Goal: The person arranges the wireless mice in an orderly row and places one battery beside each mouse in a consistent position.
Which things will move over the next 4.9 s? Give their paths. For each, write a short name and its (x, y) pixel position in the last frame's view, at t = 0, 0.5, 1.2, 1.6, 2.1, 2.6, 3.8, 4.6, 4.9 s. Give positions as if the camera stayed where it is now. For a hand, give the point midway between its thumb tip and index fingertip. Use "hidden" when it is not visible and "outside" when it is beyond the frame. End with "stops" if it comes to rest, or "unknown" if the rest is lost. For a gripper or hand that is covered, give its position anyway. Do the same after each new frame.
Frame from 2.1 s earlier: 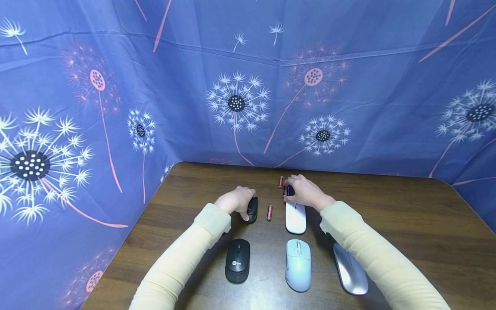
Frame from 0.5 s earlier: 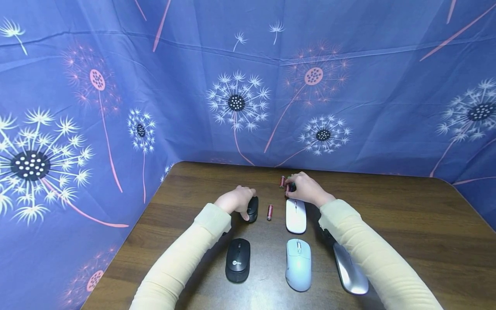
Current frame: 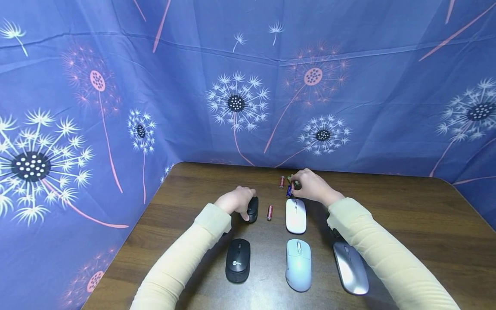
red AA battery: (293, 185) (297, 185) (308, 197) (312, 204) (316, 209) (318, 216) stops
right hand: (298, 186) (301, 186) (313, 198) (318, 206) (323, 210) (324, 217) (323, 221) stops

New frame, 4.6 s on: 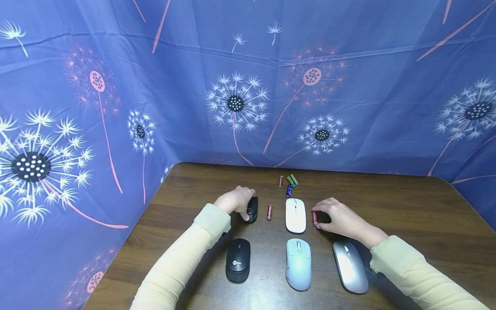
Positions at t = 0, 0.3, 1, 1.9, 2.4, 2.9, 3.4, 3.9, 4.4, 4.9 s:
right hand: (323, 220) (321, 221) (322, 212) (304, 192) (300, 190) (296, 188) (292, 190) stops

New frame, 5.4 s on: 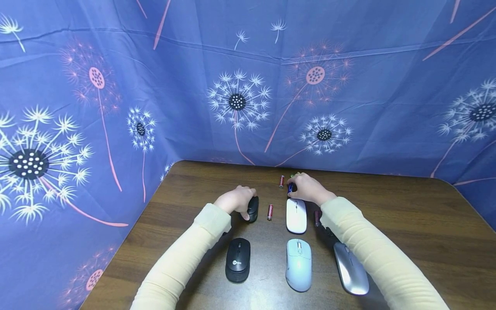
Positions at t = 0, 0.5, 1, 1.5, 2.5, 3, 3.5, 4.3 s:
blue AA battery: (290, 189) (294, 185) (300, 181) (317, 176) (357, 181) (367, 194) (366, 208) (362, 221)
right hand: (294, 190) (297, 187) (304, 182) (321, 176) (361, 182) (372, 195) (371, 209) (367, 223)

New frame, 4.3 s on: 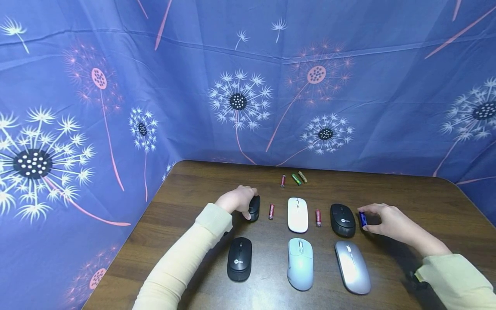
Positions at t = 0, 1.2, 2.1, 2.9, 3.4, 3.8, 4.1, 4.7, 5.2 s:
right hand: (368, 222) (369, 224) (367, 219) (358, 207) (343, 197) (331, 190) (321, 184) (308, 174) (296, 172)

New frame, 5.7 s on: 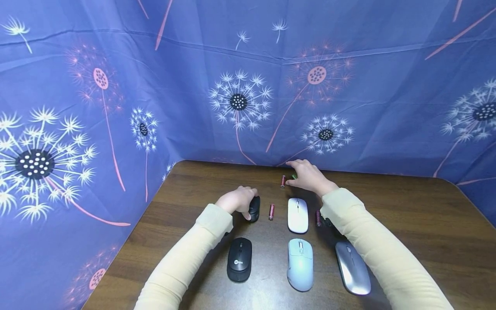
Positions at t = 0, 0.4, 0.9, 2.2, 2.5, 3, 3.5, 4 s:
right hand: (292, 173) (290, 175) (286, 182) (286, 183) (287, 180) (291, 176) (291, 177) (290, 185)

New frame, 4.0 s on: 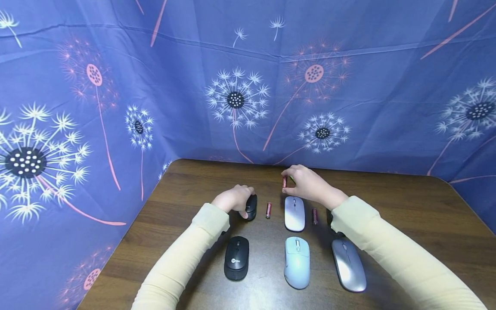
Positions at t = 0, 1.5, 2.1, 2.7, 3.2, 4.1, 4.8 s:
red AA battery: (284, 183) (281, 212) (274, 227) (269, 241) (266, 252) (266, 256) (265, 256)
right hand: (288, 184) (285, 213) (276, 229) (272, 242) (269, 254) (268, 258) (268, 258)

